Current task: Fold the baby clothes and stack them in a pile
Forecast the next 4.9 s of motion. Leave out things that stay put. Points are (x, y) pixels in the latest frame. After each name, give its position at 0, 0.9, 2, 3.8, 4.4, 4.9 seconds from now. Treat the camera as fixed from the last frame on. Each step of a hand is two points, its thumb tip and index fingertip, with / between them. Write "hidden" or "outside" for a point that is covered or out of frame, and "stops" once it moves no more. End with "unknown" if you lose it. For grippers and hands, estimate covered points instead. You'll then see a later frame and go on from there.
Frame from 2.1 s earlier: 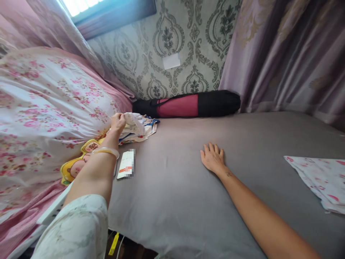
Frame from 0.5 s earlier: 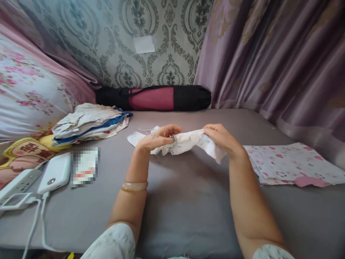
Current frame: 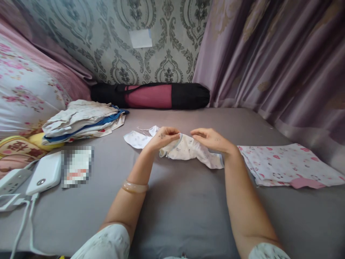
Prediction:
white baby top with blue trim: (182, 148) (180, 145) (181, 144) (177, 139) (178, 136) (172, 158)
left hand: (182, 136)/(181, 137) (162, 137)/(163, 132) (158, 126)/(156, 127) (153, 114)/(148, 113) (152, 104)/(150, 107) (124, 110)/(125, 111)
right hand: (193, 139)/(188, 137) (192, 131)/(194, 135) (193, 134)/(195, 135) (213, 116)/(210, 118) (204, 102)/(205, 108) (231, 114)/(227, 116)

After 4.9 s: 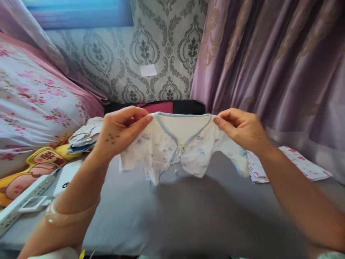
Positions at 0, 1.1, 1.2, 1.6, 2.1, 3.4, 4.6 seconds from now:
white baby top with blue trim: (180, 149) (177, 161) (177, 159) (176, 154) (176, 153) (175, 151) (175, 149)
left hand: (153, 118)/(150, 120) (164, 139)/(162, 141) (164, 137)/(162, 139) (165, 134)/(163, 136) (154, 133)/(151, 139) (143, 139)/(140, 139) (165, 157)/(165, 159)
right hand: (214, 119)/(214, 122) (188, 139)/(190, 140) (187, 138)/(189, 138) (186, 134)/(188, 135) (193, 133)/(190, 133) (211, 144)/(207, 142) (181, 158)/(180, 158)

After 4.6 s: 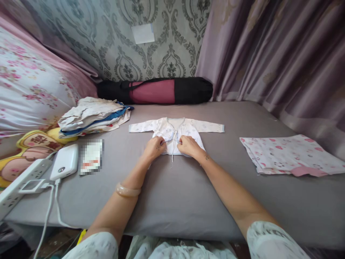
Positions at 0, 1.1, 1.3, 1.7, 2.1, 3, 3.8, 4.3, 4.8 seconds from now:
left hand: (164, 143)/(164, 145) (161, 143)/(161, 143) (155, 143)/(151, 145) (158, 147)/(151, 151) (156, 149)/(149, 150) (152, 145)/(149, 147) (151, 145)/(154, 139) (158, 146)/(159, 138) (162, 144)/(162, 140)
right hand: (181, 145)/(180, 145) (180, 138)/(180, 141) (197, 135)/(199, 140) (198, 148)/(203, 155) (202, 150)/(205, 156) (180, 124)/(180, 129) (177, 128)/(175, 125) (166, 119)/(163, 119) (175, 117)/(171, 117)

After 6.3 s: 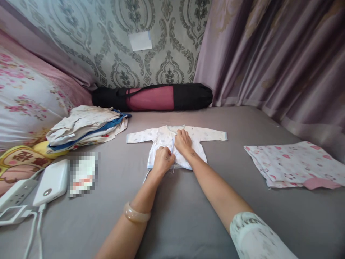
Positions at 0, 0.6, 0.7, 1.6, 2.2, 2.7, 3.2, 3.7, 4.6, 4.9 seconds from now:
left hand: (171, 155)/(171, 155) (184, 161)/(181, 150) (184, 163)/(179, 148) (181, 158)/(176, 147) (183, 162)/(176, 147) (183, 162)/(177, 147) (184, 162)/(178, 147) (150, 148)/(148, 152) (155, 165)/(146, 165) (149, 151)/(141, 158)
right hand: (178, 136)/(176, 134) (182, 133)/(183, 128) (180, 134)/(183, 128) (184, 152)/(185, 143) (190, 154)/(194, 144) (189, 147)/(193, 138) (185, 138)/(190, 131) (171, 149)/(176, 139) (170, 153)/(174, 143) (175, 143)/(176, 136)

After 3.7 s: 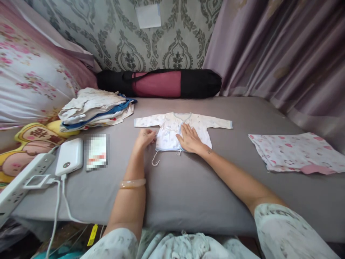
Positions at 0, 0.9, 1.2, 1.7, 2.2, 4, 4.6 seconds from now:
left hand: (158, 131)/(156, 136) (164, 146)/(155, 147) (158, 134)/(150, 140) (186, 125)/(190, 125) (197, 122)/(202, 119) (187, 117)/(185, 114) unknown
right hand: (178, 133)/(183, 125) (177, 137)/(181, 129) (182, 128)/(183, 122) (190, 121)/(189, 117) (227, 121)/(227, 122) (201, 109)/(201, 106) (215, 105)/(208, 106)

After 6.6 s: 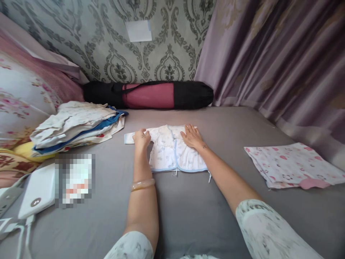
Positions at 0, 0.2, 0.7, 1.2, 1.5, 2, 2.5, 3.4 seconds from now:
left hand: (147, 131)/(146, 130) (140, 132)/(138, 131) (130, 136)/(122, 138) (129, 135)/(126, 136) (126, 134)/(124, 134) (128, 129)/(127, 131) (127, 128)/(126, 129) (145, 111)/(146, 116)
right hand: (182, 132)/(186, 126) (180, 130)/(184, 124) (169, 136)/(170, 129) (163, 125)/(162, 127) (163, 126)/(163, 127) (165, 126)/(163, 124) (156, 135)/(155, 132) unknown

